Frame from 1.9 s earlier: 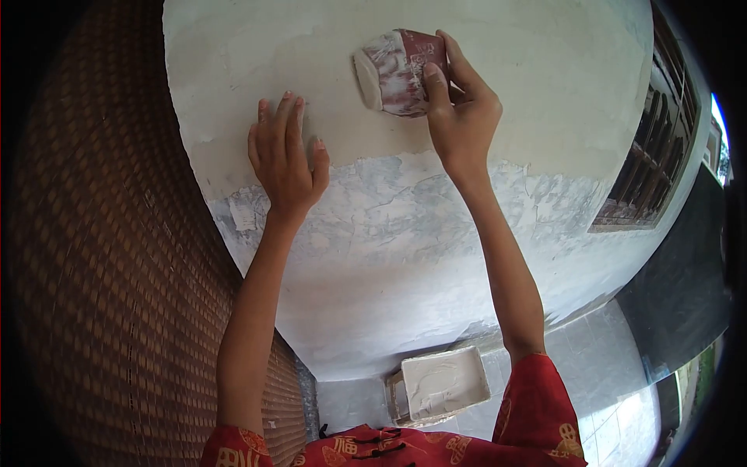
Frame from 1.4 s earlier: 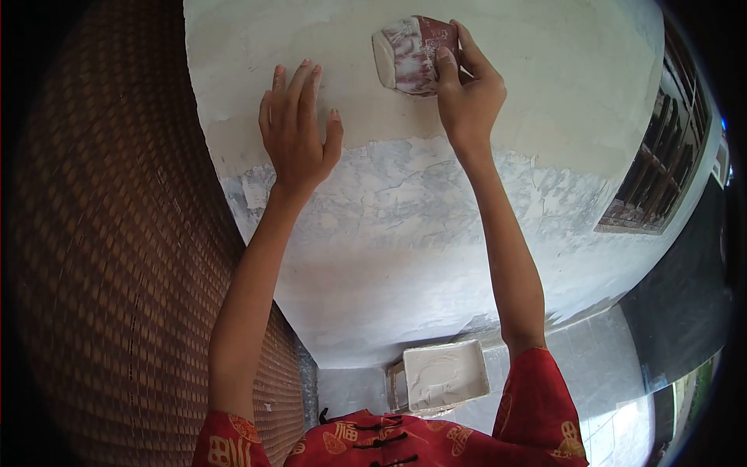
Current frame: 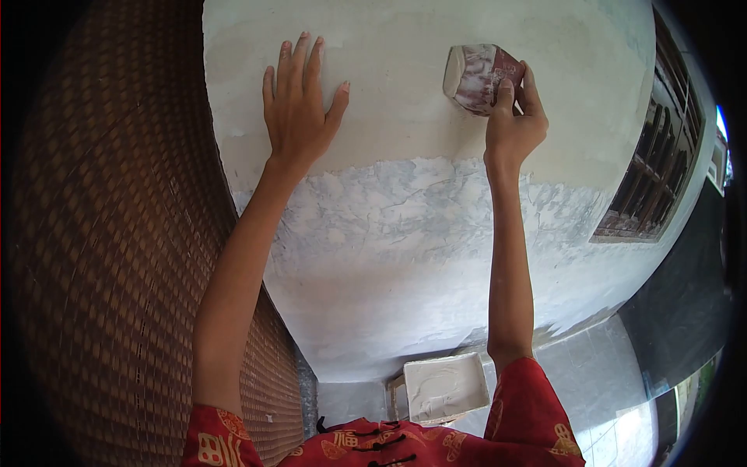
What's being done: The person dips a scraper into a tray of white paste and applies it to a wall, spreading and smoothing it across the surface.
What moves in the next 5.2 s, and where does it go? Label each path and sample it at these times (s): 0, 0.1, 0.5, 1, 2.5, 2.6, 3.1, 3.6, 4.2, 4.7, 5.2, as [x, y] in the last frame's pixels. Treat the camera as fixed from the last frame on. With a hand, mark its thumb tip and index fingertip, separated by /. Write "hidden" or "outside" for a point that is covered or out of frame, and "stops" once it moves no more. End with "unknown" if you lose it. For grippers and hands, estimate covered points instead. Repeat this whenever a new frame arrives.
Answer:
reddish-brown paste-covered scraper: [483, 78] [466, 72] [470, 75] [446, 81] [434, 92] [491, 88] [503, 94] [511, 81] [424, 98] [428, 73] [470, 73]
right hand: [497, 79]/[513, 60] [485, 74]/[499, 53] [489, 79]/[502, 59] [471, 83]/[484, 59] [465, 92]/[475, 68] [509, 91]/[520, 73] [517, 97]/[531, 81] [528, 85]/[542, 71] [459, 96]/[470, 71] [461, 75]/[474, 56] [491, 77]/[505, 60]

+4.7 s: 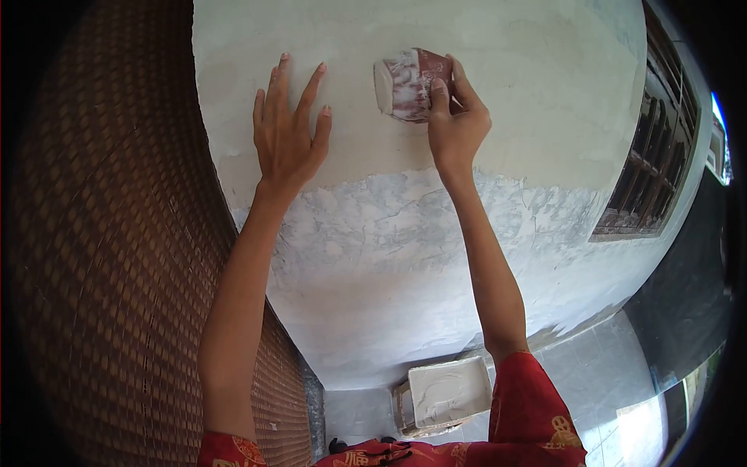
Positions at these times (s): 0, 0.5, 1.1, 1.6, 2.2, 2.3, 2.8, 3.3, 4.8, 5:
reddish-brown paste-covered scraper: [413, 84] [456, 81] [480, 99] [460, 87] [421, 71] [473, 75] [497, 78] [490, 100] [496, 102] [414, 112]
right hand: [446, 84]/[459, 64] [477, 84]/[491, 66] [495, 103]/[508, 83] [481, 90]/[495, 72] [454, 70]/[467, 52] [494, 76]/[508, 61] [509, 80]/[522, 66] [506, 102]/[520, 85] [509, 105]/[524, 91] [451, 110]/[461, 87]

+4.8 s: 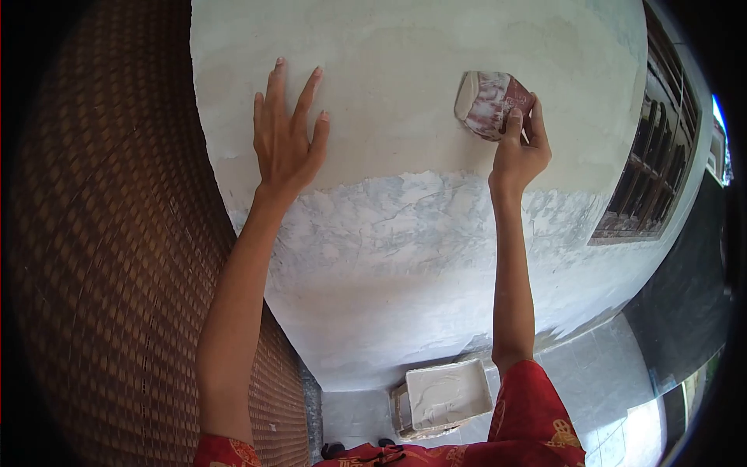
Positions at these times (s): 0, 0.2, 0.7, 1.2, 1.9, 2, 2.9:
reddish-brown paste-covered scraper: [494, 105] [411, 115] [375, 113] [498, 98] [575, 215] [596, 239] [565, 340]
right hand: [507, 108]/[522, 94] [448, 113]/[459, 90] [415, 110]/[424, 84] [522, 105]/[538, 91] [601, 225]/[606, 206] [617, 250]/[620, 231] [580, 339]/[580, 328]

